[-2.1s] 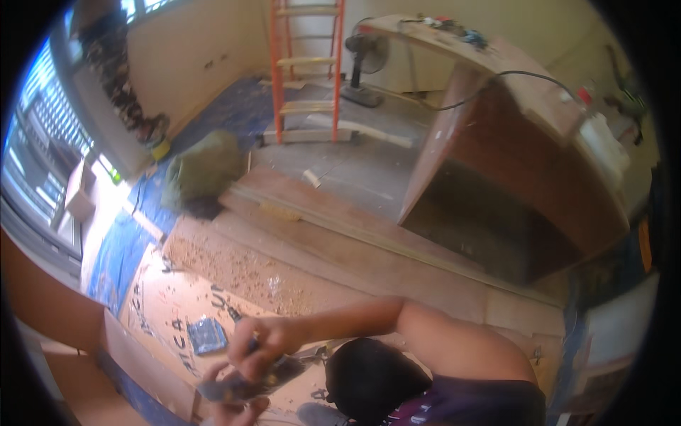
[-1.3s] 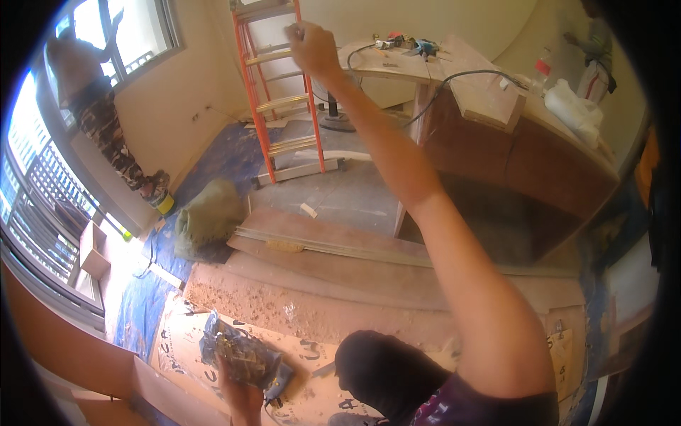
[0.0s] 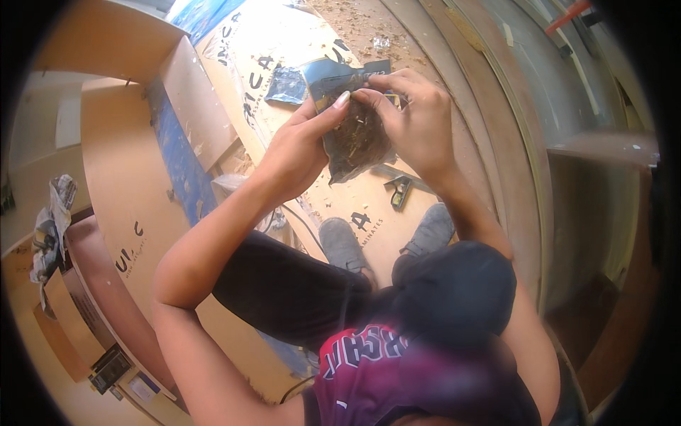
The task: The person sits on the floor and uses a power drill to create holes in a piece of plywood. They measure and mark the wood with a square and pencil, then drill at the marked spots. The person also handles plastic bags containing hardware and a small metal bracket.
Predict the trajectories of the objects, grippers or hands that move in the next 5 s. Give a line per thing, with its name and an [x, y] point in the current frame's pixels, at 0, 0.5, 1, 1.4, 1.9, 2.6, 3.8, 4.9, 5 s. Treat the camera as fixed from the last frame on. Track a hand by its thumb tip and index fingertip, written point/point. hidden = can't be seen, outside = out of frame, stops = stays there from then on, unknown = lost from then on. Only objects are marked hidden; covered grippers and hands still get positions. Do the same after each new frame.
blue and clear plastic hardware bag: [351, 122] [348, 141] [340, 174] [372, 217] [373, 268] [349, 115] [356, 117] [324, 131] [320, 158]
blue and yellow utility knife: [400, 100] [389, 135] [387, 192] [399, 245] [424, 271] [430, 98] [456, 107] [361, 140] [347, 145]
left hand: [333, 92]/[355, 91] [326, 123]/[344, 117] [336, 170]/[335, 168] [358, 227]/[361, 216] [352, 269]/[361, 258] [313, 128]/[329, 136] [309, 123]/[328, 133] [300, 131]/[298, 125] [294, 138]/[293, 132]
right hand: [372, 93]/[373, 81] [376, 123]/[369, 115] [377, 170]/[374, 164] [399, 229]/[397, 213] [408, 268]/[410, 257] [398, 91]/[409, 108] [421, 101]/[425, 104] [330, 135]/[328, 108] [321, 139]/[320, 120]

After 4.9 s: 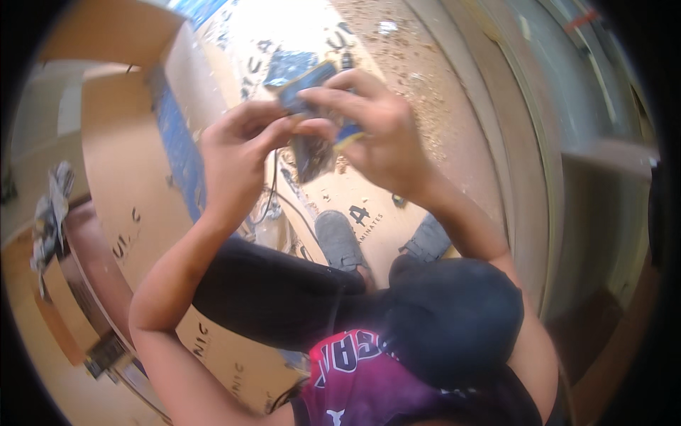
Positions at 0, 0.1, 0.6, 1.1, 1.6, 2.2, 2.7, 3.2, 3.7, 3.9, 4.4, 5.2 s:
blue and clear plastic hardware bag: [309, 122] [310, 151] [338, 107] [317, 147] [279, 122] [293, 115] [291, 131] [318, 146] [300, 129] [305, 143] [281, 122] [313, 137]
blue and yellow utility knife: [349, 133] [334, 138] [312, 158] [313, 133] [381, 130] [384, 103] [370, 112] [409, 93] [378, 129] [350, 127] [401, 113] [361, 140]
left hand: [282, 122]/[281, 116] [277, 130]/[278, 123] [277, 130]/[281, 118] [286, 128]/[288, 134] [255, 104]/[263, 103] [279, 101]/[282, 103] [291, 121]/[284, 112] [305, 141]/[302, 134] [285, 107]/[298, 112] [293, 116]/[303, 122] [251, 112]/[263, 107] [298, 115]/[306, 127]
right hand: [313, 127]/[310, 96] [304, 132]/[302, 110] [310, 144]/[306, 132] [304, 130]/[309, 123] [384, 123]/[375, 117] [323, 106]/[319, 94] [312, 113]/[308, 102] [354, 82]/[354, 75] [330, 115]/[328, 98] [320, 112]/[311, 98] [397, 117]/[392, 111] [329, 127]/[317, 109]

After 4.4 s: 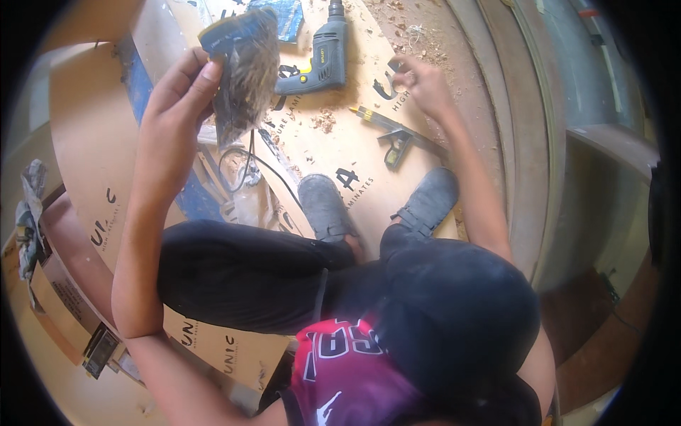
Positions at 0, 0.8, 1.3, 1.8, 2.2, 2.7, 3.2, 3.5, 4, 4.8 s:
blue and clear plastic hardware bag: [245, 72] [286, 90] [258, 113] [301, 139] [304, 138] [307, 139] [324, 116] stops
blue and yellow utility knife: [398, 67] [355, 95] [296, 118] [311, 123] [320, 126] [327, 129] [388, 98] [378, 98] [450, 91] [439, 74]
metal cabinet hinge: hidden hidden hidden hidden hidden [308, 128] [334, 113] [337, 109] [404, 91] [412, 79]
left hand: [208, 65]/[227, 58] [271, 63]/[283, 79] [262, 68]/[269, 72] [282, 121]/[296, 125] [302, 126]/[301, 121] [310, 154]/[283, 111] [305, 118]/[314, 100] [321, 124]/[329, 103] [320, 150]/[340, 130] [401, 96]/[393, 72]
right hand: [393, 71]/[388, 64] [313, 78]/[297, 54] [298, 95]/[277, 89] [332, 146]/[328, 142] [327, 141]/[316, 126] [328, 117]/[314, 113] [353, 95]/[354, 94] [355, 99]/[347, 99] [418, 100]/[418, 89] [427, 81]/[419, 71]

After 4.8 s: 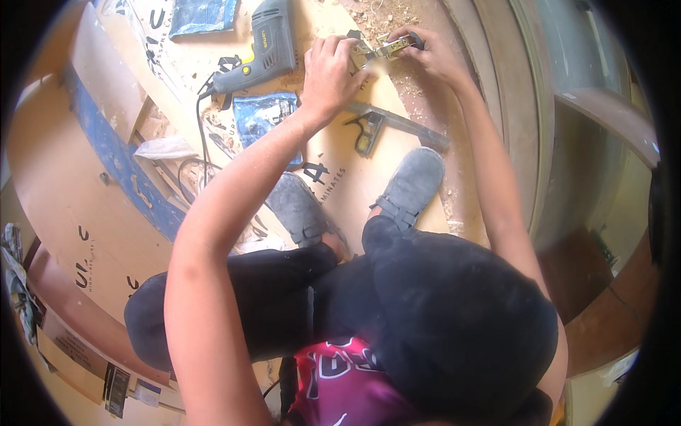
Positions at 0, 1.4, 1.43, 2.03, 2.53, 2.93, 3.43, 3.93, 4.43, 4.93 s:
blue and yellow utility knife: [415, 42] [442, 78] stops
combination square: [381, 121] [381, 121] [371, 122] [388, 128] [339, 156] [295, 172] [411, 102] [407, 73] [401, 70] [398, 71]
yellow pencil: hidden hidden hidden hidden hidden [315, 146] [477, 107] [431, 94] [429, 79] [414, 76]
left hand: [372, 71]/[359, 44] [366, 65]/[357, 52] [364, 64]/[356, 52] [356, 130]/[354, 110] [297, 185]/[337, 157] [262, 163]/[247, 170] [403, 73]/[395, 102] [376, 110]/[385, 86] [357, 94]/[364, 77] [352, 94]/[364, 74]
right hand: [401, 51]/[390, 40] [399, 108]/[404, 87] [393, 114]/[399, 90] [409, 129]/[408, 113] [435, 98]/[438, 81] [328, 161]/[325, 148] [460, 116]/[448, 108] [403, 95]/[406, 91] [398, 89]/[419, 83] [394, 87]/[402, 58]

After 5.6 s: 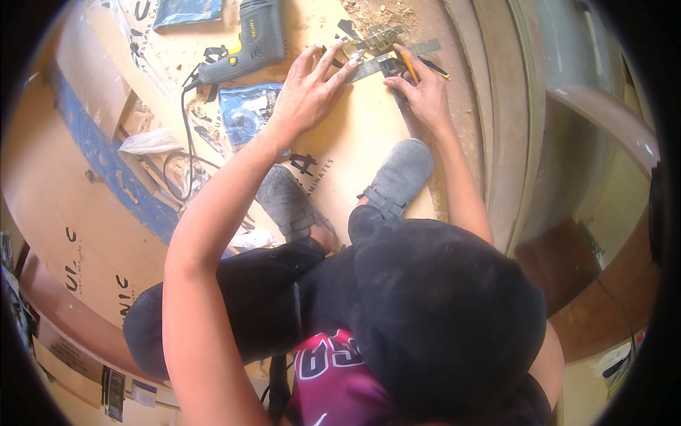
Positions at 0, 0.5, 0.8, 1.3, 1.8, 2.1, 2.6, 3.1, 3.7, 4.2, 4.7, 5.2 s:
yellow pencil: [411, 68] [417, 70] [413, 66] [410, 64] [413, 64] [415, 64] [415, 63] [414, 64] [412, 64] [451, 55] [422, 63] [409, 84]
right hand: [387, 82]/[396, 50] [392, 84]/[399, 50] [387, 82]/[395, 49] [384, 76]/[396, 46] [387, 75]/[396, 45] [386, 75]/[397, 47] [387, 73]/[397, 47] [387, 73]/[398, 47] [387, 72]/[397, 45] [431, 55]/[435, 44] [418, 79]/[413, 69] [397, 91]/[404, 74]

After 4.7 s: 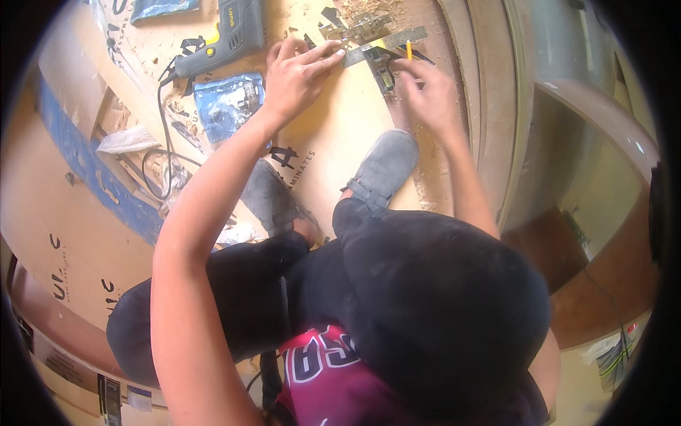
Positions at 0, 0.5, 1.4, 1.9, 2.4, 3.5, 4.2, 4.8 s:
metal cabinet hinge: [360, 30] [362, 31] [362, 31] [353, 30] [353, 33] [353, 35] [337, 34] [336, 30]
combination square: [379, 51] [379, 53] [378, 52] [371, 55] [377, 51] [377, 51] [378, 65] [406, 37]
yellow pencil: [410, 52] [395, 74] [395, 72] [394, 33] [329, 15] [324, 19] [348, 40] [344, 53]
right hand: [404, 69]/[400, 58] [382, 81]/[389, 63] [382, 79]/[387, 63] [376, 36]/[369, 19] [321, 6]/[335, 10] [319, 8]/[336, 13] [341, 41]/[330, 28] [344, 54]/[329, 39]

